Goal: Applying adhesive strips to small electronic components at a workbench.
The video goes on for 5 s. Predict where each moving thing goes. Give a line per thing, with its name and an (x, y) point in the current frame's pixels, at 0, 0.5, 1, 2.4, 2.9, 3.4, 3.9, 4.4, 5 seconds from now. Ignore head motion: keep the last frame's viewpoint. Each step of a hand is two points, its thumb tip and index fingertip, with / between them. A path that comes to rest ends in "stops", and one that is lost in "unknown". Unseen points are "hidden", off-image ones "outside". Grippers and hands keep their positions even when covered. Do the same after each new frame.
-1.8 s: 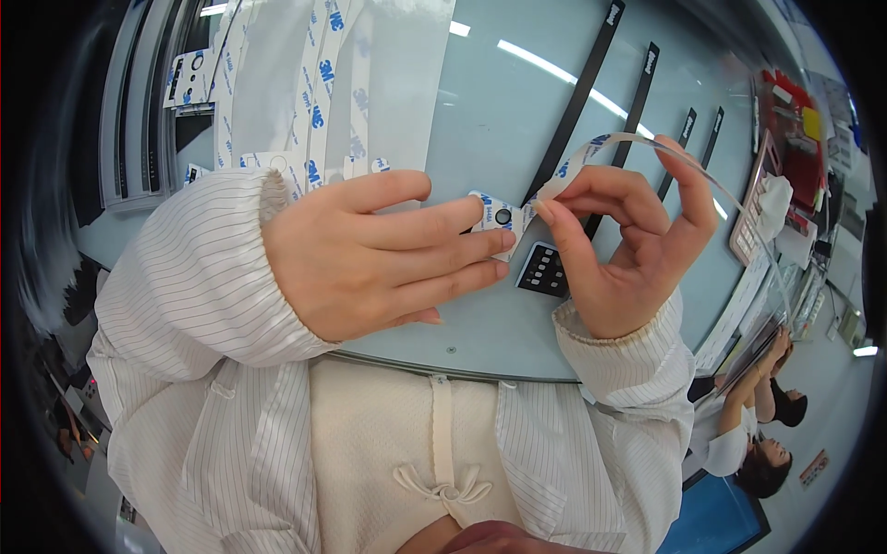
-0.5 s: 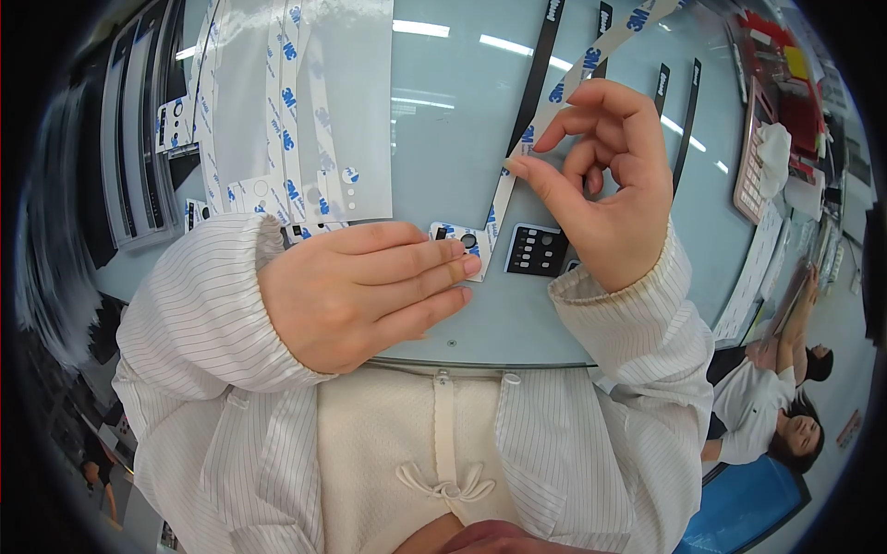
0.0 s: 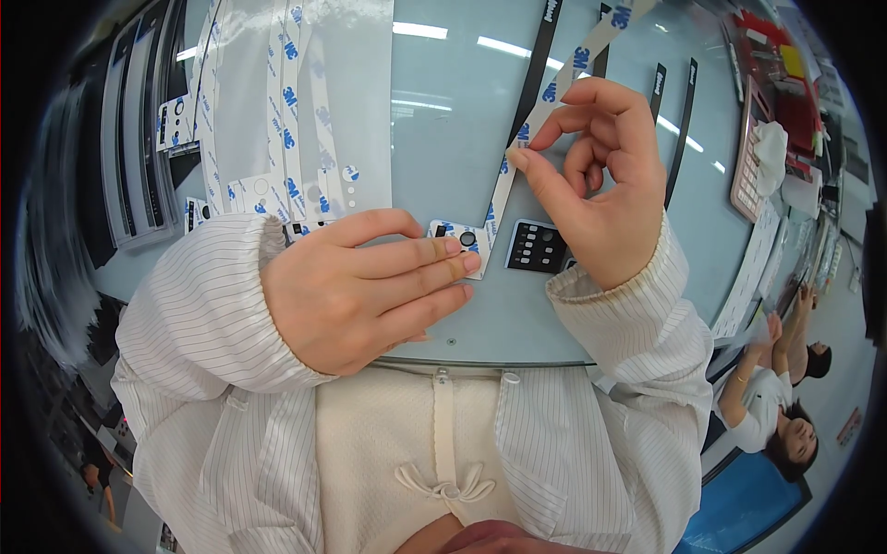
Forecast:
white L-shaped 3M adhesive strip: (524, 136) (510, 142) (516, 140) (496, 135) (503, 121) (500, 120) (501, 131) stops
black L-shaped panel: (524, 108) (524, 80) (537, 50) hidden hidden hidden hidden hidden hidden
translucent backing sheet of adhesive strips: (305, 111) (305, 111) (305, 111) (305, 111) (305, 111) (305, 111) (305, 111) (314, 67) (327, 76)
left hand: (410, 328)/(450, 280) (410, 325)/(447, 285) (403, 332)/(459, 293) (393, 321)/(443, 293) (402, 318)/(445, 287) (402, 307)/(451, 279) (412, 304)/(454, 276) (302, 10)/outside outside
right hand: (521, 162)/(562, 96) (538, 112)/(554, 88) (555, 86)/(566, 77) outside outside (511, 36)/(566, 20) (511, 173)/(566, 113) (568, 164)/(593, 130) (523, 127)/(548, 58)

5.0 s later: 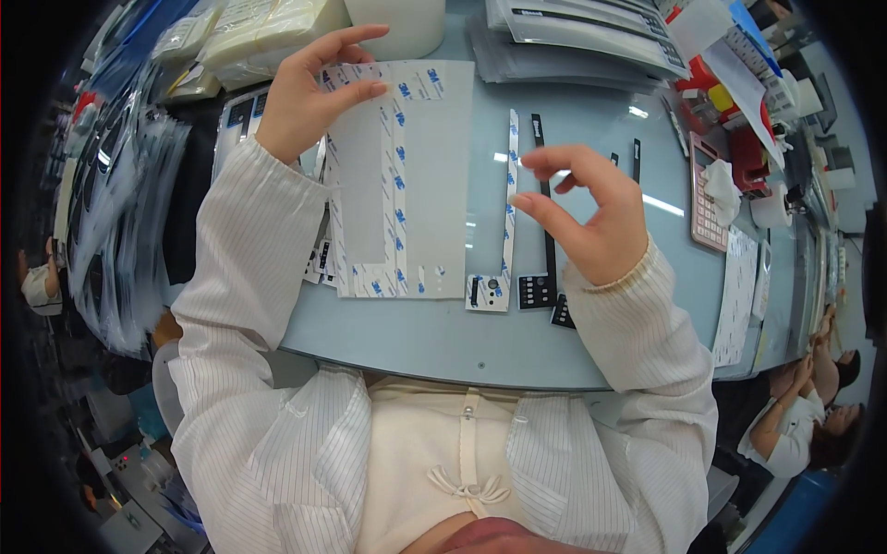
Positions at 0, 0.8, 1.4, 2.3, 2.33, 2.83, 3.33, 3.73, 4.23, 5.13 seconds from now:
translucent backing sheet of adhesive strips: (402, 180) (420, 238) (423, 246) (393, 220) (393, 217) (390, 194) (395, 202) (409, 177) (421, 151) (415, 169)
white L-shaped 3M adhesive strip: (337, 187) (354, 232) (346, 235) (319, 244) (312, 252) (384, 152) (393, 163) (405, 160) (384, 185) (413, 165)
white L-shaped 3M adhesive strip: (398, 187) (425, 236) (424, 250) (404, 206) (404, 203) hidden hidden hidden hidden hidden
left hand: (385, 92)/(386, 40) (418, 156)/(430, 76) (403, 176)/(424, 131) (282, 279)/(257, 264) (263, 308)/(237, 291) (363, 92)/(362, 82) (388, 92)/(374, 81) (396, 214)/(350, 82) (407, 243)/(397, 154) (382, 221)/(394, 136)
right hand: (521, 206)/(531, 165) (454, 125)/(446, 142) (453, 143)/(451, 152) (443, 97)/(460, 97) (440, 97)/(457, 96) (432, 126)/(434, 94) (404, 172)/(408, 159) (411, 159)/(416, 151) (406, 193)/(406, 179) (429, 219)/(424, 139)

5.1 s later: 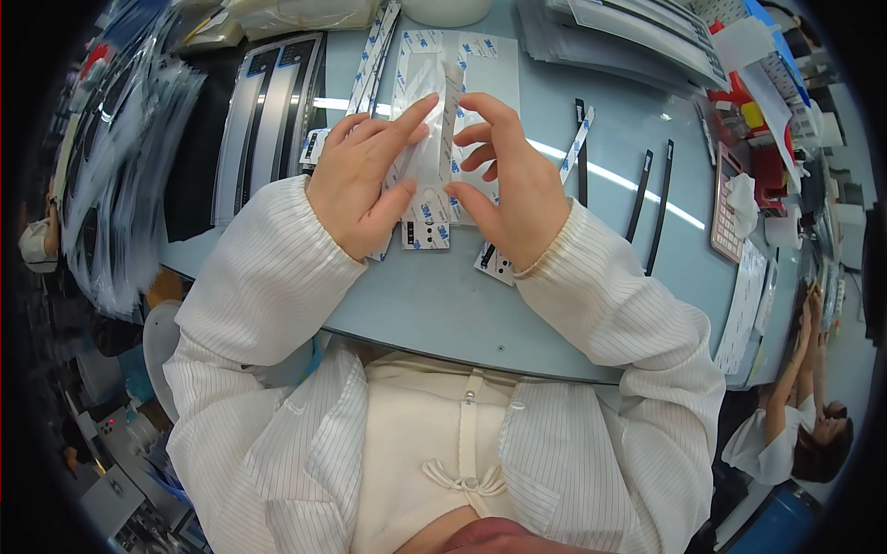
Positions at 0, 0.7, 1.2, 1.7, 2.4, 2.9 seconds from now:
white L-shaped 3M adhesive strip: (568, 165) (568, 165) (568, 165) (509, 158) (504, 201) (504, 201)
white L-shaped 3M adhesive strip: (448, 132) (511, 93) (711, 162) (684, 178) (648, 171) (639, 171)
black L-shaped panel: (582, 180) (582, 180) (582, 180) (582, 180) (568, 186) (569, 194)
left hand: (407, 187)/(431, 99) (393, 166)/(431, 105) (474, 252)/(523, 212) (499, 270)/(541, 224) (497, 273)/(515, 247) (505, 327)/(507, 304)
right hand: (457, 191)/(464, 105) (468, 180)/(516, 94) (662, 200)/(726, 160) (645, 218)/(702, 176) (614, 224)/(664, 168) (604, 237)/(651, 160)

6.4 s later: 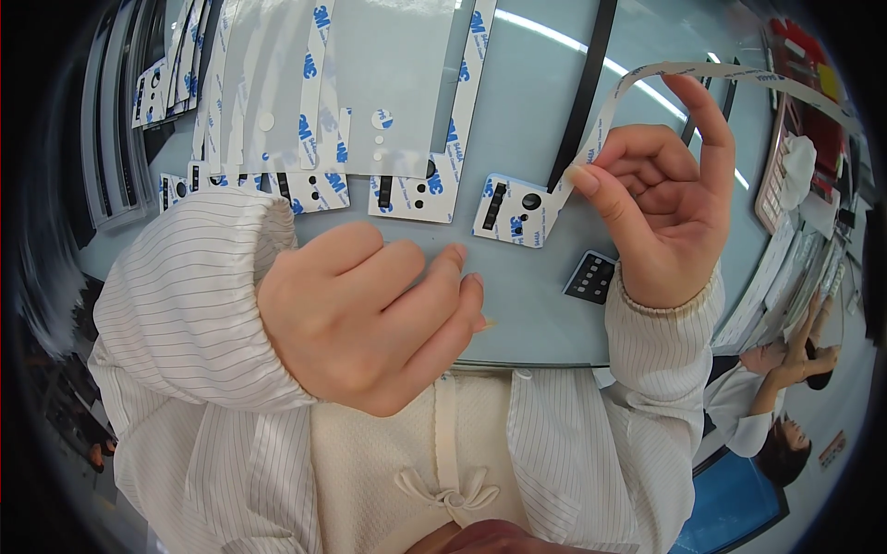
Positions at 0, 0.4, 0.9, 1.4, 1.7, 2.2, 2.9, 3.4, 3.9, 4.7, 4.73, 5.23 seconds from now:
white L-shaped 3M adhesive strip: (638, 75) (639, 73) (639, 71) (642, 76) (634, 81) (627, 85) (606, 109) (584, 114) (571, 125) stops
black L-shaped panel: (581, 104) (581, 104) (582, 104) (586, 107) (585, 103) (587, 96) (589, 97) (592, 87) (594, 81) (602, 59) (603, 59) (618, 24)
left hand: (451, 299)/(458, 274) (450, 299)/(458, 274) (456, 288)/(461, 263) (440, 287)/(444, 261) (444, 282)/(452, 259) (454, 285)/(475, 256) (459, 331)/(515, 264) (458, 332)/(504, 276) (452, 332)/(501, 275) (447, 327)/(505, 276) stops

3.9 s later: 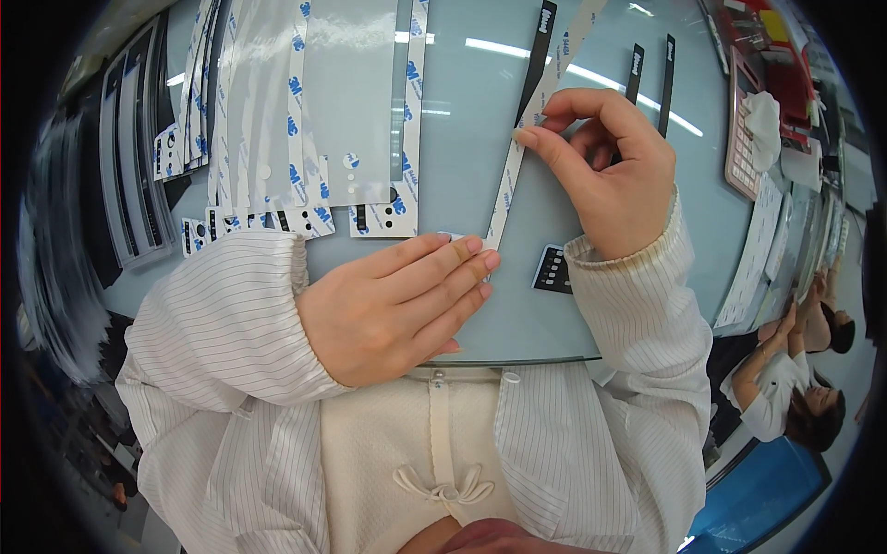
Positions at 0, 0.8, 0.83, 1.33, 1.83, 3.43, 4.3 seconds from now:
translucent backing sheet of adhesive strips: (305, 100) (305, 100) (305, 100) (305, 100) (305, 100) (305, 100) (326, 69)
white L-shaped 3M adhesive strip: (520, 138) (519, 145) (520, 145) (518, 146) (517, 145) (475, 87) (469, 91)
black L-shaped panel: (527, 94) (530, 73) (530, 73) (536, 38) hidden hidden hidden
black L-shaped panel: (632, 83) (632, 83) (632, 83) (632, 83) (632, 83) (632, 83) (586, 150)
white L-shaped 3M adhesive strip: (295, 100) (295, 100) (295, 100) (295, 100) (295, 100) (295, 100) (323, 55)
left hand: (440, 338)/(475, 280) (437, 334)/(478, 281) (436, 334)/(479, 281) (433, 333)/(480, 284) (433, 334)/(480, 285) (454, 277)/(487, 231) (336, 216)/(344, 127)
right hand: (528, 138)/(549, 111) (539, 114)/(549, 100) (537, 114)/(549, 97) (548, 75)/(555, 61) (551, 46)/(560, 38) (565, 201)/(618, 120) (529, 242)/(576, 131)

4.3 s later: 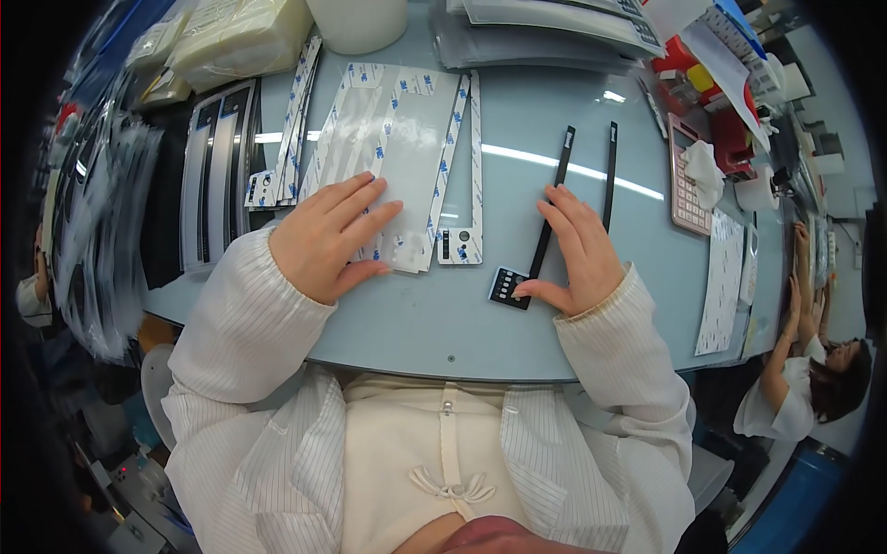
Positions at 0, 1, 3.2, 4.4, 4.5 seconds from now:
translucent backing sheet of adhesive strips: (384, 159) (234, 307) (428, 290) (421, 279) (415, 275)
black L-shaped panel: (550, 215) (515, 156) stops
white L-shaped 3M adhesive strip: (381, 150) (235, 311) (430, 282) (401, 249) (380, 259)
left hand: (377, 266)/(391, 201) (113, 285)/(119, 284) (449, 235)/(457, 179) (414, 160)/(425, 133) (401, 148)/(411, 119)
right hand: (519, 293)/(544, 204) (535, 246)/(557, 182) (502, 218)/(522, 182) (464, 212)/(475, 207) (461, 229)/(470, 225)

